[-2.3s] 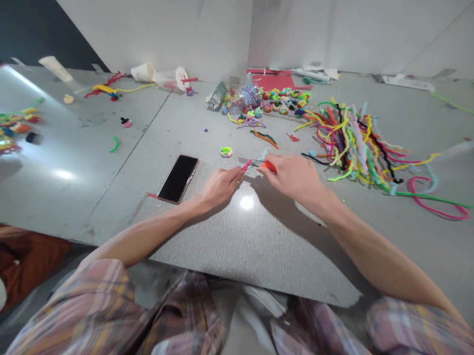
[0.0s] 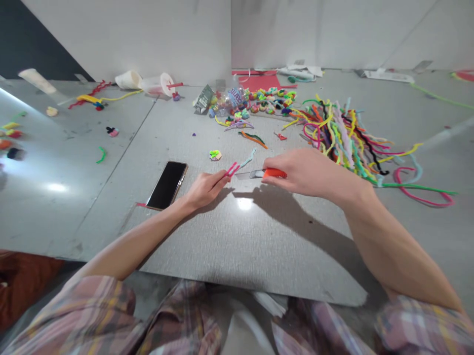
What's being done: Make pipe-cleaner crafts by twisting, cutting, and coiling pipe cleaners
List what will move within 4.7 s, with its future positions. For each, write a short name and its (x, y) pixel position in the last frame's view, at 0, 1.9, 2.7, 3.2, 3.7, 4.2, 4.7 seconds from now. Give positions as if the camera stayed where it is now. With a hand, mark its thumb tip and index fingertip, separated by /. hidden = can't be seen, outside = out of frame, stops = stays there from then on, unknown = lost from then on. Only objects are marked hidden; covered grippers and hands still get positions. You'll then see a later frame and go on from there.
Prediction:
orange utility knife: (270, 174) (300, 203) stops
pink pipe cleaner: (232, 171) (220, 158) (225, 160) (225, 174) stops
light blue pipe cleaner: (247, 162) (247, 162) (247, 193) (285, 167) (252, 175) (245, 181) (246, 182)
left hand: (228, 177)/(226, 186) (218, 167)/(220, 169) (224, 172)/(226, 167) (228, 179)/(246, 178) (237, 180)/(243, 196) (243, 191)/(237, 201) (240, 192)/(242, 198)
right hand: (266, 176)/(272, 179) (311, 147)/(312, 151) (246, 189)/(247, 192) (265, 166)/(265, 187) (258, 173)/(256, 178) (253, 163)/(266, 174) (251, 165)/(268, 173)

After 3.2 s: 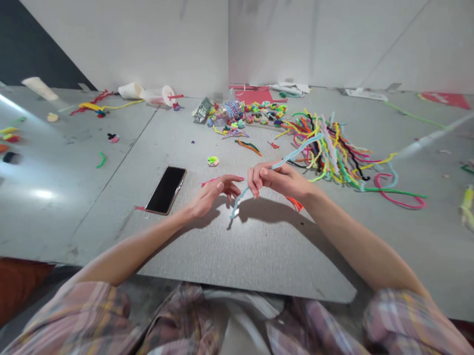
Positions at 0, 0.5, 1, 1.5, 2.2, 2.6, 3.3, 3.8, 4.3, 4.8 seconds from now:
orange utility knife: (293, 202) (293, 202) (293, 202) (293, 202) (293, 202) (293, 202) (293, 202) (293, 202) (293, 202) (274, 194)
light blue pipe cleaner: (273, 168) (248, 177) (242, 182) (243, 183) (241, 183) (244, 187) (241, 194) (243, 177) (242, 197) (235, 184)
left hand: (226, 183)/(243, 182) (234, 184)/(239, 200) (240, 195)/(234, 204) (236, 195)/(238, 201) (238, 192)/(231, 200) (238, 196)/(230, 204) (234, 210)/(222, 213) (229, 188)/(226, 195) (234, 207)/(230, 213) (232, 187)/(233, 190)
right hand: (259, 170)/(260, 189) (253, 177)/(251, 182) (248, 168)/(260, 178) (247, 170)/(262, 177) (244, 180)/(258, 181) (247, 177)/(262, 183) (246, 181)/(261, 186) (253, 173)/(263, 180) (247, 179)/(272, 183) (270, 193)/(278, 187)

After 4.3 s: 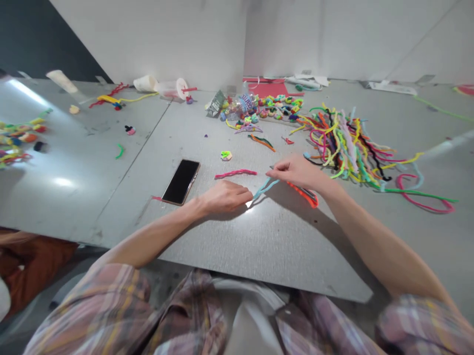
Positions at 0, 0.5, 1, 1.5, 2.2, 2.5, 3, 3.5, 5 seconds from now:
orange utility knife: (302, 193) (290, 190) (291, 183) (290, 188) (286, 193) (288, 192) (285, 194) (287, 194) (352, 164)
light blue pipe cleaner: (262, 190) (252, 171) (258, 177) (257, 183) (264, 194) (264, 194) (264, 197) (265, 196) (271, 190)
left hand: (247, 201)/(242, 207) (245, 182)/(245, 185) (245, 190)/(242, 195) (246, 194)/(239, 200) (252, 203)/(243, 209) (252, 207)/(244, 212) (252, 211)/(244, 215) (253, 213)/(244, 216) (246, 201)/(241, 212)
right hand: (262, 173)/(287, 178) (283, 189)/(291, 183) (288, 185)/(287, 177) (283, 190)/(285, 188) (277, 193)/(281, 190) (280, 191)/(283, 192) (277, 194)/(281, 195) (276, 192)/(282, 193) (340, 160)/(345, 159)

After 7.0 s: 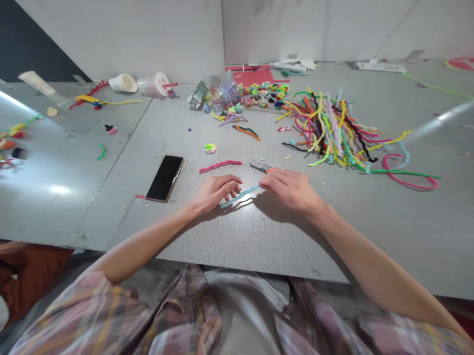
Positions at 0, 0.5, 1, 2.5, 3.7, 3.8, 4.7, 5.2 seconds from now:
orange utility knife: (263, 169) (271, 172) (268, 177) (255, 184) (254, 185) (255, 185) (262, 177) (343, 143)
light blue pipe cleaner: (241, 195) (238, 183) (231, 173) (236, 177) (239, 179) (239, 179) (241, 171) (227, 165)
left hand: (237, 183)/(243, 187) (241, 184)/(243, 193) (227, 168)/(236, 180) (235, 178)/(227, 193) (239, 185)/(241, 194) (237, 184)/(240, 194) (235, 178)/(233, 186) (217, 173)/(212, 181)
right hand: (265, 185)/(259, 189) (264, 177)/(261, 167) (263, 180)/(262, 175) (252, 186)/(256, 184) (249, 186)/(256, 185) (249, 185)/(256, 185) (254, 178)/(261, 177) (338, 137)/(339, 137)

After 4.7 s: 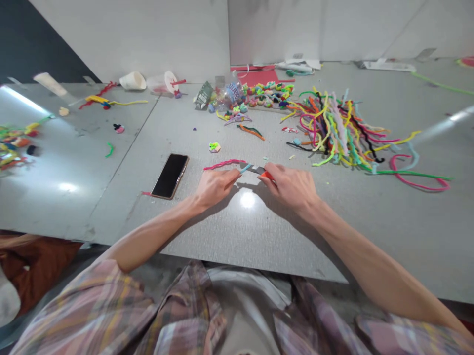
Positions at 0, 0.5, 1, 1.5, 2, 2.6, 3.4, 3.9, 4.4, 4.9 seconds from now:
orange utility knife: (266, 176) (349, 142) (271, 181) (267, 185) (270, 184) (270, 183) (271, 181) (271, 180) (283, 169) (289, 172)
pink pipe cleaner: (224, 163) (224, 163) (224, 163) (224, 163) (228, 162) (222, 156) (228, 158) (229, 156) stops
light blue pipe cleaner: (244, 170) (231, 163) (237, 177) (229, 156) (230, 167) (225, 159) (232, 159) (232, 157) stops
left hand: (238, 176)/(236, 184) (221, 172)/(216, 179) (229, 181)/(224, 187) (227, 170)/(229, 155) (219, 169)/(224, 156) (213, 163)/(213, 164) (229, 181)/(233, 173) (229, 180)/(234, 174) (229, 176)/(233, 171) (229, 176)/(233, 171)
right hand: (257, 176)/(265, 175) (343, 136)/(345, 136) (265, 183)/(267, 182) (260, 188)/(265, 186) (263, 187)/(265, 184) (263, 186)/(265, 183) (264, 185)/(264, 182) (264, 185)/(264, 180) (275, 170)/(279, 171) (324, 152)/(333, 153)

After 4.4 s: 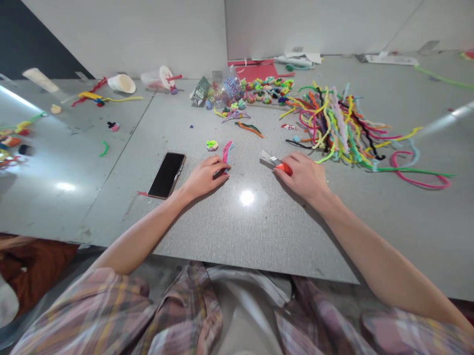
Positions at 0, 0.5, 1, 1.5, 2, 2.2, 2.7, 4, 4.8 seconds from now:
lime green pipe cleaner: (328, 155) (329, 154) (352, 128) (395, 78) (249, 182) (244, 199) (242, 180) stops
left hand: (228, 175)/(232, 170) (227, 175)/(232, 170) (226, 175)/(232, 170) (227, 175)/(232, 171) (230, 169)/(242, 177) (251, 200)/(248, 206) (246, 188)/(243, 192) (240, 179)/(236, 185) (235, 176)/(231, 180)
right hand: (275, 169)/(279, 169) (325, 149)/(334, 151) unknown

